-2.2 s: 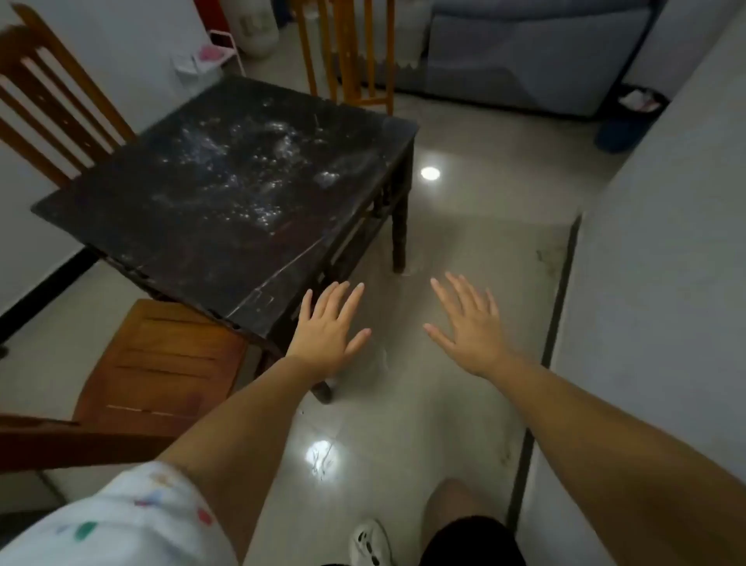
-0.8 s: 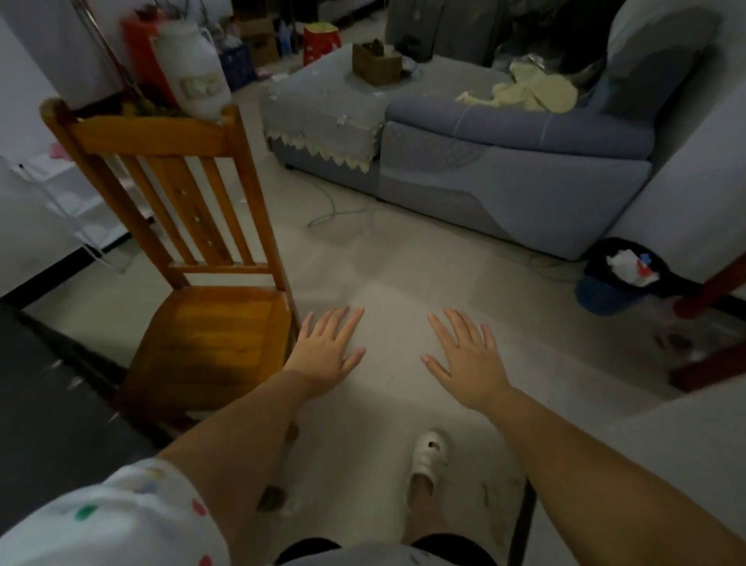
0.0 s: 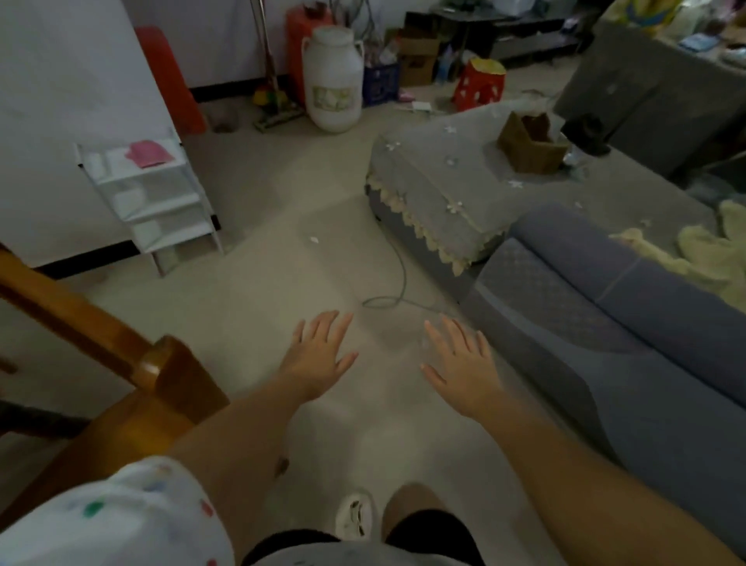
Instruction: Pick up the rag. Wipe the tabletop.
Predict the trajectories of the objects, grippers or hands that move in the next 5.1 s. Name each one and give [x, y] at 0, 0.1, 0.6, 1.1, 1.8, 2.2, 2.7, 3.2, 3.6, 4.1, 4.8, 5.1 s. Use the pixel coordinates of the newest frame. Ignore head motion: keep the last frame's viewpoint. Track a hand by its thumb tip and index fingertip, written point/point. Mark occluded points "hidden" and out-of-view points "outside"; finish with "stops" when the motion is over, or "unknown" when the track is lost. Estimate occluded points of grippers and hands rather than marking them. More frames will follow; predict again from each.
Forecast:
pink rag: [148, 153] [148, 153] [148, 153] [148, 153] [144, 152] [145, 159] [100, 137] [129, 196] [257, 326] [303, 546] outside hidden
left hand: [353, 351]/[346, 307] [345, 305]/[333, 270] [246, 198]/[224, 188] [128, 136]/[112, 139] [128, 162]/[122, 167] [132, 171]/[125, 174] [78, 148]/[63, 162] [163, 209]/[140, 245] [344, 338]/[343, 376] [392, 564]/outside unknown
right hand: [422, 361]/[427, 326] [413, 316]/[414, 285] [306, 172]/[296, 160] [180, 120]/[176, 118] [144, 159]/[135, 142] [145, 157]/[138, 154] [103, 131]/[88, 129] [135, 187]/[123, 196] [264, 312]/[253, 330] [304, 522]/[294, 565] unknown

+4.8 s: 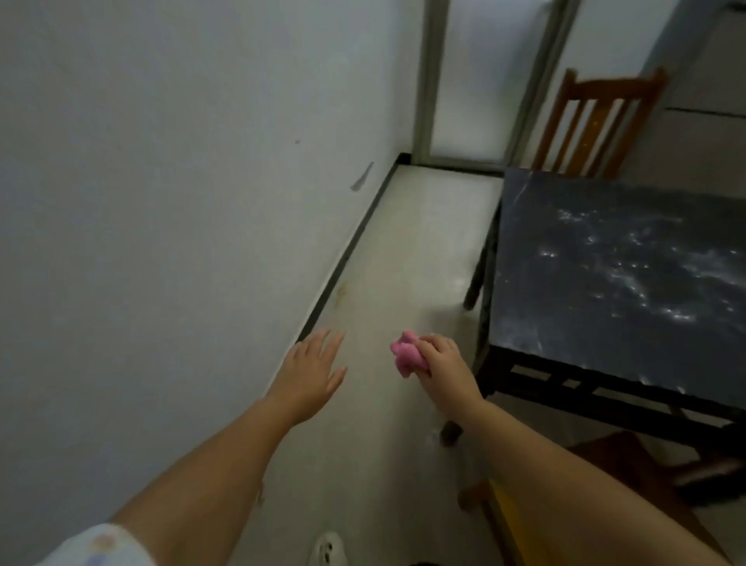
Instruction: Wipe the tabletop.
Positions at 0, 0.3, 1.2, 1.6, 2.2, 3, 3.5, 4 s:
pink rag: [408, 354] [477, 282] [677, 253] outside outside outside outside outside
left hand: [343, 366]/[333, 341] [415, 265]/[417, 245] [631, 240]/[651, 251] [708, 278]/[730, 278] [714, 274]/[726, 280] [711, 274]/[721, 281] [697, 235]/[709, 235] [702, 228]/[707, 236]
right hand: [411, 361]/[406, 340] [477, 298]/[479, 279] [661, 291]/[663, 286] outside outside outside outside outside/[738, 238]

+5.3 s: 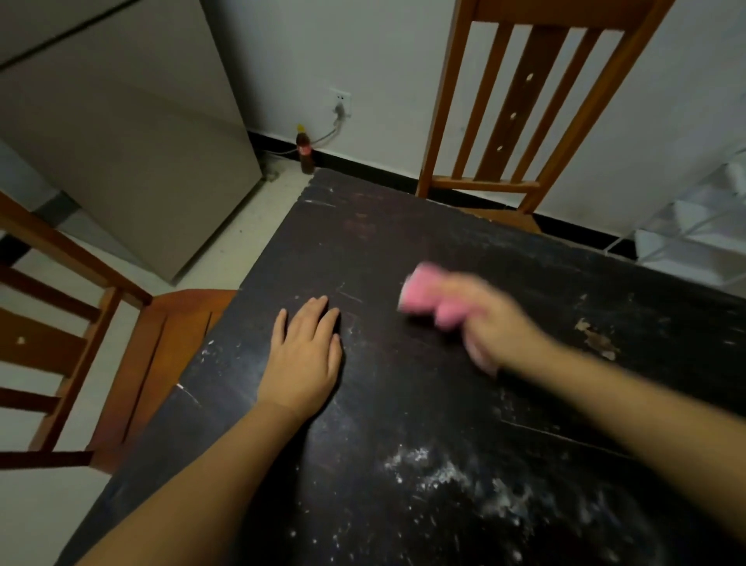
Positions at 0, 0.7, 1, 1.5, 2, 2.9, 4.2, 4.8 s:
pink rag: [434, 295] [388, 217] [301, 301] [320, 200] [256, 280] outside outside outside
left hand: [337, 334]/[332, 311] [245, 325]/[232, 291] [238, 321]/[224, 290] [230, 315]/[219, 287] [98, 402]/[165, 395] [206, 456]/[210, 414] [385, 441]/[380, 414] [393, 443]/[380, 416]
right hand: [449, 307]/[419, 308] [402, 221]/[371, 213] [311, 316]/[289, 296] [329, 217]/[310, 201] [268, 294]/[250, 287] outside outside outside

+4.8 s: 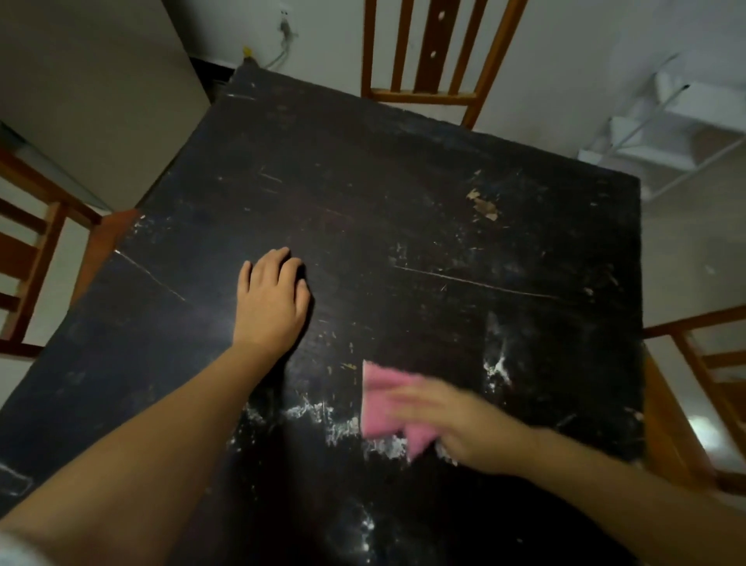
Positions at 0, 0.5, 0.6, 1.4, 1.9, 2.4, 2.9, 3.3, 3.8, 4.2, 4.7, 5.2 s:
pink rag: [394, 406] [442, 408] [444, 452] [608, 280] [635, 436] outside outside [385, 549] [331, 545] [466, 373] [404, 331] [306, 339]
left hand: [300, 280]/[295, 269] [376, 297]/[367, 277] [412, 309]/[401, 284] [424, 318]/[414, 293] [422, 315]/[417, 288] [306, 535]/[318, 476] [287, 539]/[297, 477] [237, 541]/[244, 481] [235, 533]/[239, 482] [234, 529]/[235, 474] [165, 511]/[170, 460] [124, 501]/[135, 454]
right hand: [408, 412]/[367, 399] [470, 443]/[424, 415] [478, 469]/[429, 444] [624, 311]/[602, 277] [619, 483]/[584, 442] outside/[576, 563] outside outside/[392, 545] outside/[320, 546] [473, 414]/[454, 370] [411, 370]/[400, 330] [321, 373]/[309, 334]

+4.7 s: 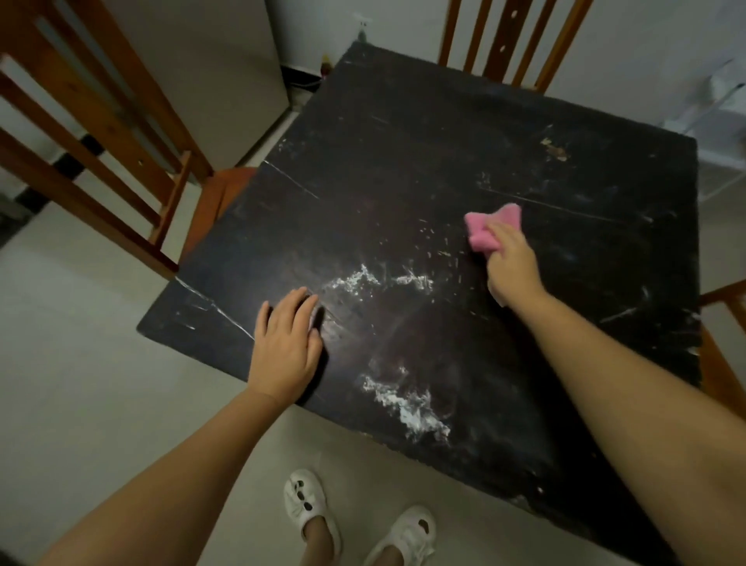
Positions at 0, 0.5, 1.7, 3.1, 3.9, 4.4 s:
pink rag: [492, 228] [421, 216] [336, 209] [168, 308] [294, 341] [372, 328]
left hand: [314, 325]/[310, 301] [284, 315]/[282, 296] [210, 290]/[205, 277] [111, 290]/[146, 281] [227, 310]/[232, 288] [297, 324]/[292, 305]
right hand: [497, 258]/[487, 231] [433, 239]/[421, 218] [363, 225]/[347, 199] [195, 316]/[152, 310] [319, 351]/[292, 351] [402, 349]/[372, 331]

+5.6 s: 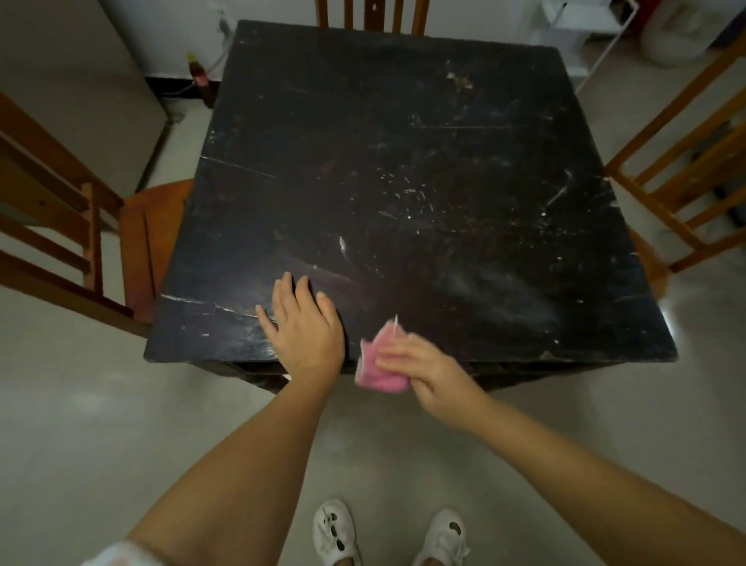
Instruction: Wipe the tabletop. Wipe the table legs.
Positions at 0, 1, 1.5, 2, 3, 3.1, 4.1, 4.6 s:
pink rag: [382, 358] [434, 245] [537, 238] [475, 223] [648, 308] [638, 322] [563, 441] [531, 388]
left hand: [316, 295]/[299, 280] [318, 294]/[300, 278] [436, 303]/[422, 293] [439, 302]/[419, 287] [440, 304]/[422, 290] [440, 304]/[421, 290] [509, 416]/[516, 397] [552, 376]/[555, 355]
right hand: [407, 373]/[379, 368] [460, 255]/[433, 246] [559, 256]/[532, 234] [504, 234]/[477, 216] [673, 326]/[655, 297] [644, 351]/[636, 320] [569, 439]/[578, 420] [539, 383]/[552, 370]

